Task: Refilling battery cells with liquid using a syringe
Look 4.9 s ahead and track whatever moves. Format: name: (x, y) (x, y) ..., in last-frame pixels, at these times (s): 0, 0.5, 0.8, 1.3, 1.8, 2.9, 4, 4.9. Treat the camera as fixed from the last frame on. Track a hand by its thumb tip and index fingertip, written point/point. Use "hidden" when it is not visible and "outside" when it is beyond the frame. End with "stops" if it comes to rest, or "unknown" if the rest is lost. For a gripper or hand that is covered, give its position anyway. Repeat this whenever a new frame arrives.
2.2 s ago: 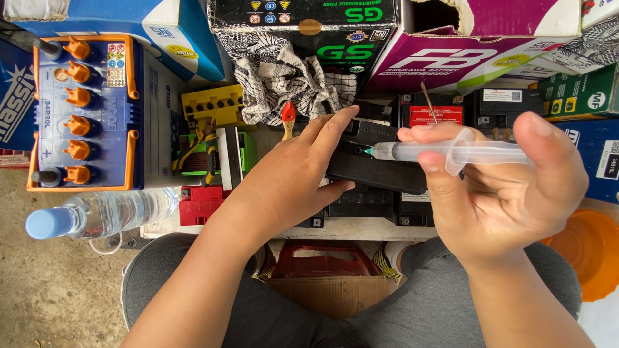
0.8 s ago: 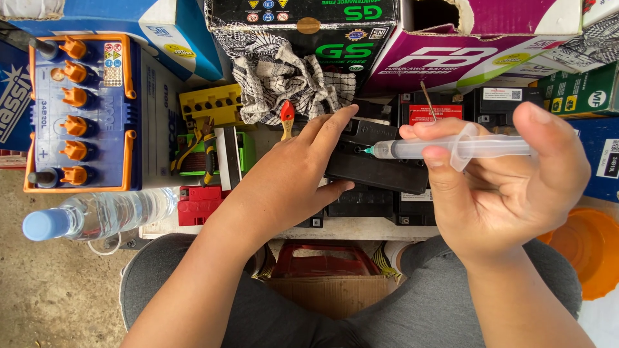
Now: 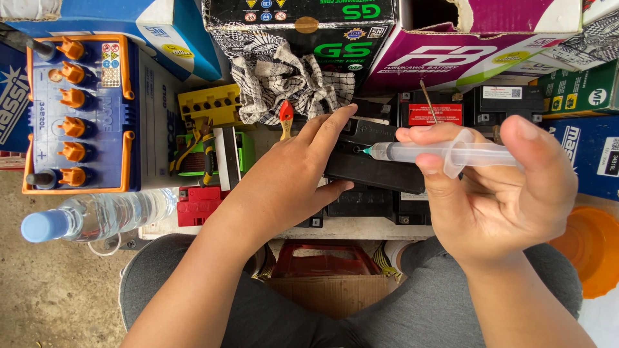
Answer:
clear plastic syringe with green needle hub: (442, 153) (449, 149) (459, 149) (476, 155) (489, 157) (498, 155) (486, 156) (492, 159)
left hand: (348, 186)/(356, 107) (347, 184)/(355, 106) (346, 184)/(355, 106) (344, 184)/(354, 106) (344, 182)/(354, 107) (344, 183)/(354, 107) (344, 184)/(354, 108) (346, 185)/(336, 99)
right hand: (434, 160)/(520, 139) (439, 152)/(530, 123) (447, 150)/(543, 122) (466, 151)/(580, 133) (481, 149)/(600, 143) (491, 147)/(616, 139) (479, 151)/(597, 136) (485, 159)/(613, 152)

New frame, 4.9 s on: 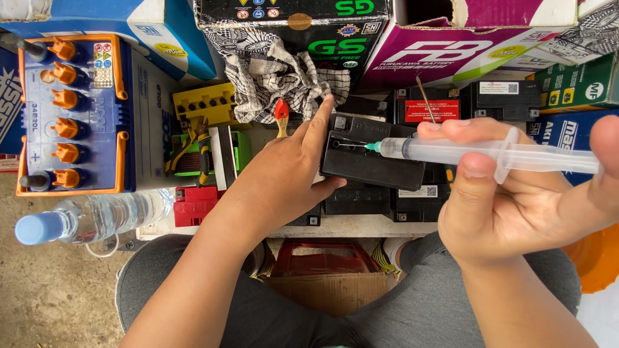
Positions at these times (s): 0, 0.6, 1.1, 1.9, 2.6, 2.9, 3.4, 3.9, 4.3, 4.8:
clear plastic syringe with green needle hub: (486, 154) (453, 155) (444, 159) (437, 159) (437, 128) (446, 128) (421, 138) (414, 127) (410, 129) (388, 135)
right hand: (479, 153)/(605, 144) (446, 159)/(547, 141) (439, 162)/(525, 148) (436, 162)/(500, 147) (433, 130)/(520, 79) (443, 132)/(515, 94) (416, 142)/(470, 105) (416, 128)/(456, 90) (413, 132)/(468, 83) (404, 132)/(421, 97)

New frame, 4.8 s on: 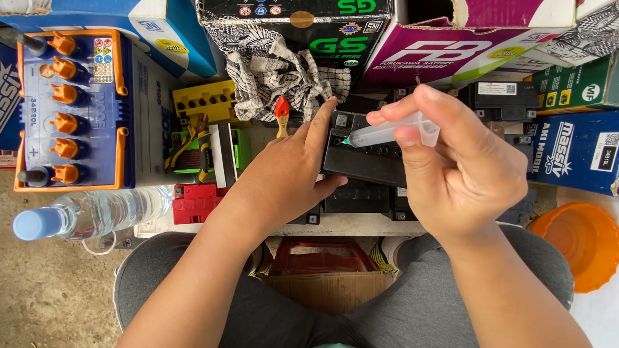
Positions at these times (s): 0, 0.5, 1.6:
clear plastic syringe with green needle hub: (391, 131) (399, 126) (451, 124)
right hand: (406, 129)/(424, 93) (401, 128)/(434, 82) (472, 117)/(516, 82)

